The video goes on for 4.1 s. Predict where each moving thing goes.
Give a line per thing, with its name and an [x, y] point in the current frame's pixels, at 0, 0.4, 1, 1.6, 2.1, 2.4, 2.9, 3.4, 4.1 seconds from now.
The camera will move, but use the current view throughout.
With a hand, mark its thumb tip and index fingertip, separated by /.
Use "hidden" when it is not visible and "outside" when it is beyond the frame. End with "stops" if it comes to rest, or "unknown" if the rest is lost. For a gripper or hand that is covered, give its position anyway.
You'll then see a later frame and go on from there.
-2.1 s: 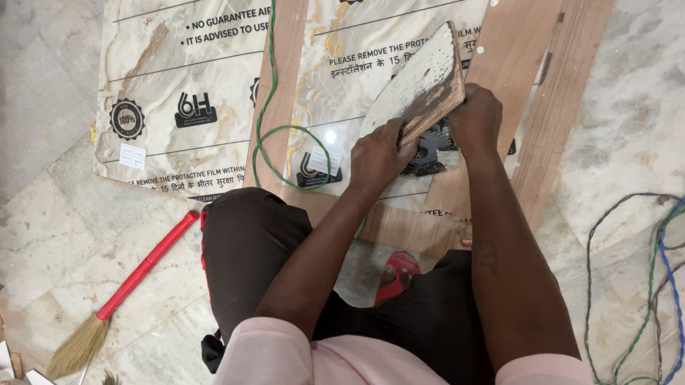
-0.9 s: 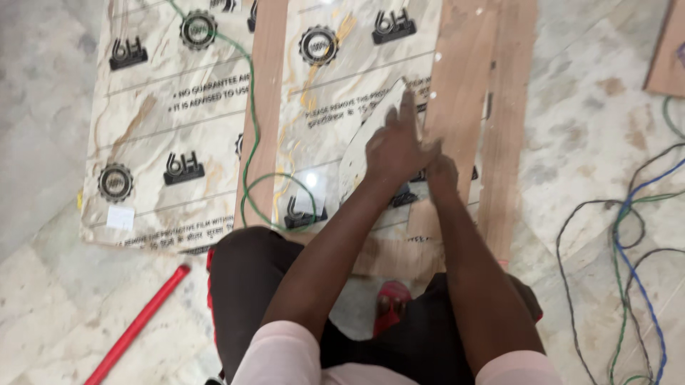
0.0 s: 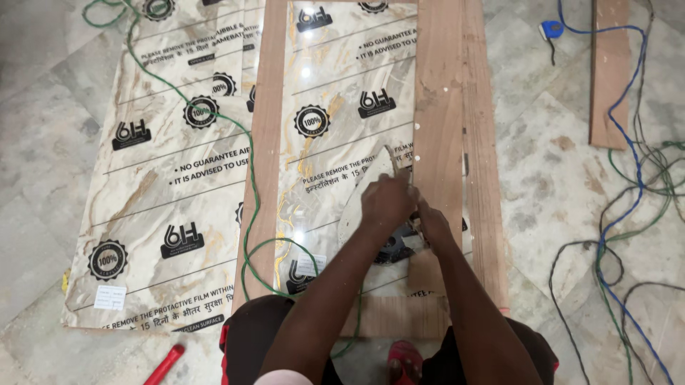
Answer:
green circular saw with wooden base plate: [383, 214] [390, 218] [390, 222] [398, 228] [397, 230] [391, 231] [479, 253] [605, 373] outside
green power cord: [247, 257] [247, 257] [247, 257] [247, 257] [247, 257] [247, 257] [247, 257] [247, 257] [415, 340]
left hand: [414, 189]/[406, 180] [416, 196]/[408, 182] [419, 196]/[410, 186] [403, 211]/[398, 187] [356, 196]/[350, 169] [355, 190]/[350, 165] [421, 128]/[413, 134] [477, 344]/[474, 332] [445, 357]/[445, 351]
right hand: [423, 197]/[415, 218] [421, 211]/[422, 214] [431, 204]/[419, 217] [415, 257]/[417, 237] [414, 236]/[430, 226] [405, 244]/[414, 233] [531, 280]/[524, 262] outside outside

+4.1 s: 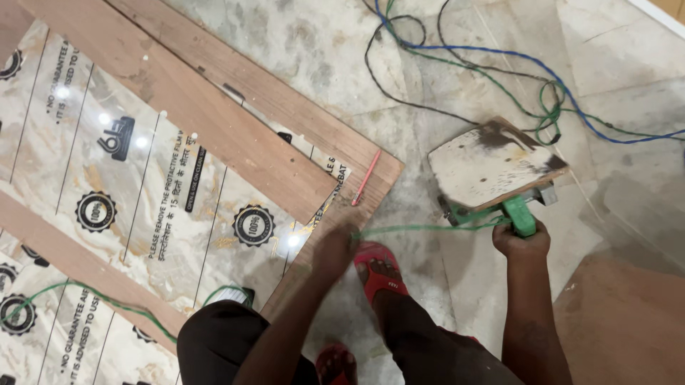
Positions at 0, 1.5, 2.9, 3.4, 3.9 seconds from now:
green circular saw with wooden base plate: [498, 176] [371, 78] stops
red pencil: [366, 178] [334, 134] [275, 212] [273, 232] [252, 242]
long plywood plank: [203, 107] [228, 121] [222, 132] [220, 145] [216, 163]
green power cord: [359, 234] [252, 212] stops
left hand: [355, 241]/[355, 235] [301, 213]/[298, 208] [294, 225]/[295, 214] [283, 233]/[285, 221] [268, 252]/[271, 250]
right hand: [530, 217]/[524, 210] [339, 147]/[345, 142] [340, 198]/[340, 192] [343, 206]/[344, 192] [328, 227]/[333, 220]

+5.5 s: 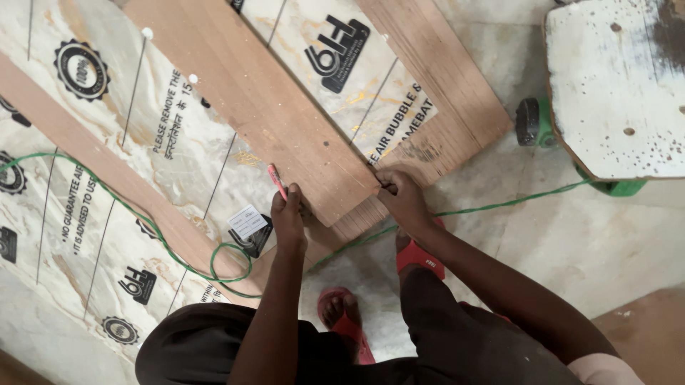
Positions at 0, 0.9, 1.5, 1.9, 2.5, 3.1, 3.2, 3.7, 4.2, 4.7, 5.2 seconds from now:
red pencil: [278, 183] [283, 186] [271, 191] [241, 213] [237, 213] [294, 187] [303, 178] [304, 179] [301, 184] [297, 187] [298, 190]
long plywood plank: [255, 98] [235, 99] [239, 108] [205, 128] [219, 138] [283, 115] [293, 110] [275, 98] [261, 100] stops
left hand: [293, 186]/[298, 195] [296, 192]/[298, 203] [285, 199]/[289, 208] [259, 222]/[263, 230] [254, 220]/[257, 231] [306, 192]/[307, 205] [308, 185]/[306, 194] [328, 192]/[315, 192] [325, 203]/[310, 198] [323, 207]/[310, 202] [323, 208]/[310, 203]
right hand: [375, 189]/[378, 178] [375, 187]/[379, 177] [374, 194]/[378, 184] [361, 226]/[360, 213] [349, 231]/[345, 218] [396, 190]/[397, 180] [407, 183]/[409, 170] [382, 169]/[387, 149] [380, 173]/[382, 158] [380, 178]/[382, 164] [380, 180]/[382, 165]

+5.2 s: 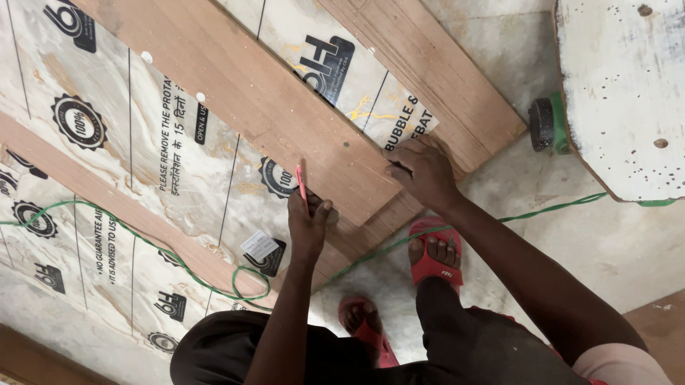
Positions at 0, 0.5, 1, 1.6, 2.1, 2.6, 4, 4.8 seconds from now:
red pencil: [302, 185] [299, 183] [304, 177] [306, 177] [301, 162] [271, 61] [155, 133] [155, 133]
long plywood plank: [252, 98] [249, 98] [256, 95] [257, 99] [248, 87] outside outside [228, 45]
green power cord: [330, 280] [330, 280] [330, 280] [330, 280] [330, 280] [330, 280] [330, 280] [466, 248]
left hand: [330, 202]/[316, 197] [328, 200]/[314, 194] [330, 195]/[315, 188] [332, 194]/[316, 185] [324, 176]/[304, 169] [308, 111]/[250, 48] [314, 105]/[259, 60] [356, 139]/[301, 56]
right hand: [386, 171]/[389, 156] [386, 170]/[388, 153] [386, 164]/[393, 151] [387, 164]/[391, 150] [399, 150]/[401, 142] [412, 131]/[415, 127] [427, 150]/[435, 143] [436, 252]/[432, 241]

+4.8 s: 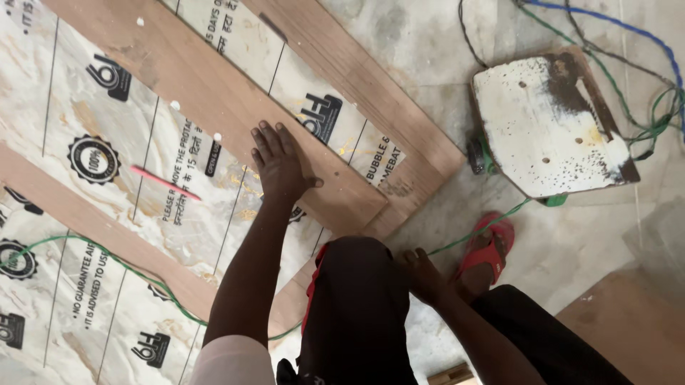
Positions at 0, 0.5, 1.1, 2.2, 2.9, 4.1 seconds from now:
green circular saw with wooden base plate: [551, 126] [551, 126] [552, 128] [435, 171] [436, 179] [428, 165]
green power cord: [423, 255] [384, 287] outside stops
left hand: [322, 181]/[274, 123] [321, 178]/[271, 120] [322, 183]/[275, 121] [321, 182]/[270, 120] [317, 177]/[267, 114] [318, 171]/[266, 108]
right hand: [401, 272]/[396, 263] [417, 276]/[417, 272] [565, 174]/[546, 173] [466, 200]/[462, 183] [471, 223]/[462, 206] [460, 209]/[456, 197]

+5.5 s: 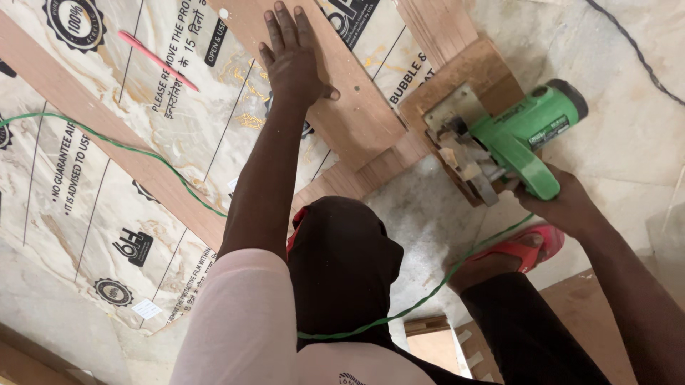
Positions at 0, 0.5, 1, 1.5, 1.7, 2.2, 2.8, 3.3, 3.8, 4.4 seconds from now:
green circular saw with wooden base plate: [495, 130] [502, 140] [500, 141] [479, 128] [472, 122] [461, 105] [436, 73] [418, 51] [402, 27] outside
right hand: [521, 198]/[517, 175] [531, 214]/[522, 190] [524, 215]/[518, 191] [504, 206]/[499, 185] [497, 199]/[495, 178] [485, 179]/[482, 168] [461, 141]/[459, 129] [443, 119]/[441, 110] [417, 87]/[423, 75] [390, 51]/[398, 36]

